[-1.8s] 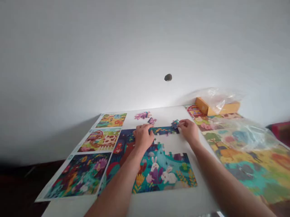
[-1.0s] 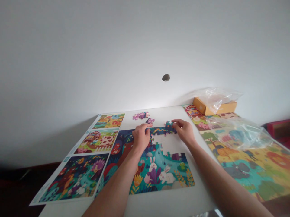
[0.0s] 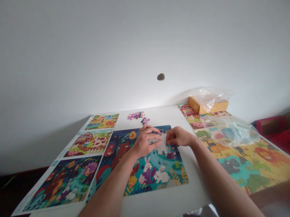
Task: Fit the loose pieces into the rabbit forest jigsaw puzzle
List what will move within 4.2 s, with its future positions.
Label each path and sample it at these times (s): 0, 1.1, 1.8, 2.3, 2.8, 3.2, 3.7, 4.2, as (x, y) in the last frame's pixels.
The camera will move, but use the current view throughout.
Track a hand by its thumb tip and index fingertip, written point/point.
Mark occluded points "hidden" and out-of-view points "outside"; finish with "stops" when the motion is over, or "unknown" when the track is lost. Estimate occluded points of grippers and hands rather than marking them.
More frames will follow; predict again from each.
teal and purple puzzle piece: (171, 148) (173, 147) (173, 148) (172, 131) (165, 123) (160, 117) stops
pink flower puzzle piece: (131, 116) (131, 116) (131, 116) (131, 116) (131, 116) (131, 116) (130, 119) (134, 108)
left hand: (160, 141)/(161, 141) (163, 154)/(166, 153) (163, 154)/(166, 153) (146, 125)/(148, 127) (143, 129)/(144, 132) (142, 130)/(144, 133) (139, 129)/(142, 132) (130, 123)/(138, 121)
right hand: (169, 144)/(167, 144) (173, 137)/(169, 137) (173, 160)/(169, 145) (168, 127)/(170, 126) (156, 114)/(155, 112) (136, 121)/(137, 115) (129, 121)/(132, 117) (137, 107)/(135, 108)

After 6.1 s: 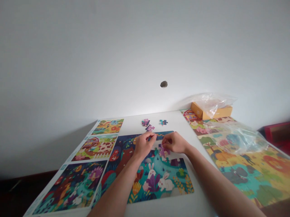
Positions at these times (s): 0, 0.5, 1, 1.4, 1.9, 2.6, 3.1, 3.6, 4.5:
pink flower puzzle piece: (164, 151) (159, 139) (160, 138) (165, 141) (162, 141) (161, 140) (161, 137) (160, 141) (168, 135)
left hand: (155, 135)/(157, 138) (150, 132)/(152, 132) (151, 133)/(152, 132) (152, 135)/(154, 134) (159, 140)/(161, 134) (157, 138)/(159, 134) (157, 137)/(158, 130) (156, 137)/(158, 133) (154, 135)/(157, 131)
right hand: (166, 146)/(163, 147) (162, 135)/(161, 136) (162, 134)/(160, 134) (168, 135)/(165, 135) (165, 134)/(163, 135) (165, 135)/(164, 137) (164, 134)/(162, 133) (163, 135)/(162, 136) (169, 128)/(166, 127)

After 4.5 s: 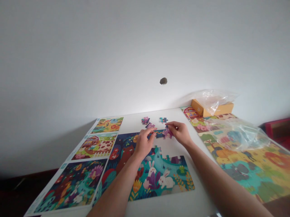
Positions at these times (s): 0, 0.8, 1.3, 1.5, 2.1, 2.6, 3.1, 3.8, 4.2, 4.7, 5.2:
pink flower puzzle piece: (168, 133) (140, 128) (142, 128) (144, 130) (146, 133) hidden hidden hidden hidden hidden hidden
navy and pink puzzle piece: (150, 126) (151, 126) (156, 122) (166, 127) (168, 136) (170, 130) (165, 140) stops
left hand: (154, 133)/(157, 129) (138, 131)/(135, 125) (140, 132)/(138, 125) (141, 131)/(141, 126) (145, 133)/(147, 130) (156, 134)/(158, 129) (164, 146)/(164, 143) stops
right hand: (169, 126)/(166, 125) (149, 128)/(155, 123) (157, 124)/(157, 123) (169, 126)/(167, 126) (167, 131)/(166, 127) (171, 125)/(170, 123) (169, 137)/(166, 137) (170, 135)/(166, 131) stops

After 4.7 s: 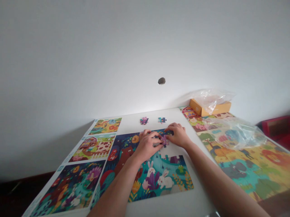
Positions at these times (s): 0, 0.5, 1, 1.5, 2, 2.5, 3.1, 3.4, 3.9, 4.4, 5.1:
navy and pink puzzle piece: (164, 140) (165, 141) (165, 141) (165, 140) (164, 138) (161, 136) stops
left hand: (163, 145)/(164, 144) (163, 145)/(164, 144) (163, 144)/(163, 144) (162, 144)/(163, 143) (161, 143)/(162, 136) (158, 140)/(159, 132) (158, 140)/(158, 129) stops
right hand: (167, 136)/(165, 132) (167, 135)/(165, 132) (167, 136)/(165, 132) (167, 136)/(165, 132) (169, 129)/(166, 129) (172, 131)/(167, 127) (173, 131)/(169, 127) (172, 135)/(168, 127) (169, 135)/(166, 128) (169, 133)/(168, 128) (162, 131)/(161, 129)

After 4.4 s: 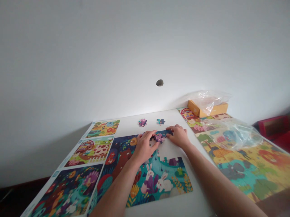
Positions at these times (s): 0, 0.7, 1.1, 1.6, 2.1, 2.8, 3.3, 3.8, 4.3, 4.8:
navy and pink puzzle piece: (159, 138) (159, 136) (159, 136) (161, 147) (158, 137) (162, 143) (162, 148) (162, 150) (164, 135) (169, 128)
left hand: (157, 142)/(158, 132) (157, 141)/(158, 131) (155, 137)/(156, 132) (157, 141)/(160, 137) (141, 132)/(143, 129) (144, 138)/(147, 136) (146, 138)/(150, 132) (146, 138)/(151, 133) (143, 139)/(148, 132) (151, 140)/(152, 132)
right hand: (168, 134)/(167, 130) (161, 134)/(160, 131) (161, 136)/(164, 132) (162, 142)/(162, 142) (163, 135)/(160, 129) (165, 139)/(164, 139) (165, 143)/(164, 143) (164, 144)/(164, 144) (168, 130)/(167, 131) (174, 127)/(173, 127)

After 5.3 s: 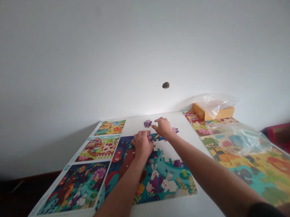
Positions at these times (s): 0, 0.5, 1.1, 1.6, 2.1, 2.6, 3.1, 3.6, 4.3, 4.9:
dark purple puzzle piece: (147, 124) (154, 123) (170, 142) (173, 134) (172, 140) (170, 141) (164, 143) (167, 134) (168, 143) (168, 143)
left hand: (147, 138)/(150, 132) (145, 139)/(148, 132) (145, 139)/(150, 133) (146, 142)/(151, 135) (147, 139)/(154, 136) (149, 138)/(153, 136) (149, 138)/(153, 137) (163, 144)/(163, 132) (163, 146)/(165, 144) (165, 148)/(165, 146)
right hand: (153, 126)/(155, 122) (154, 130)/(156, 122) (167, 141)/(165, 135) (175, 130)/(171, 130) (175, 135)/(171, 132) (172, 136)/(170, 133) (167, 139)/(166, 137) (173, 136)/(169, 129) (174, 142)/(173, 141) (171, 141)/(171, 140)

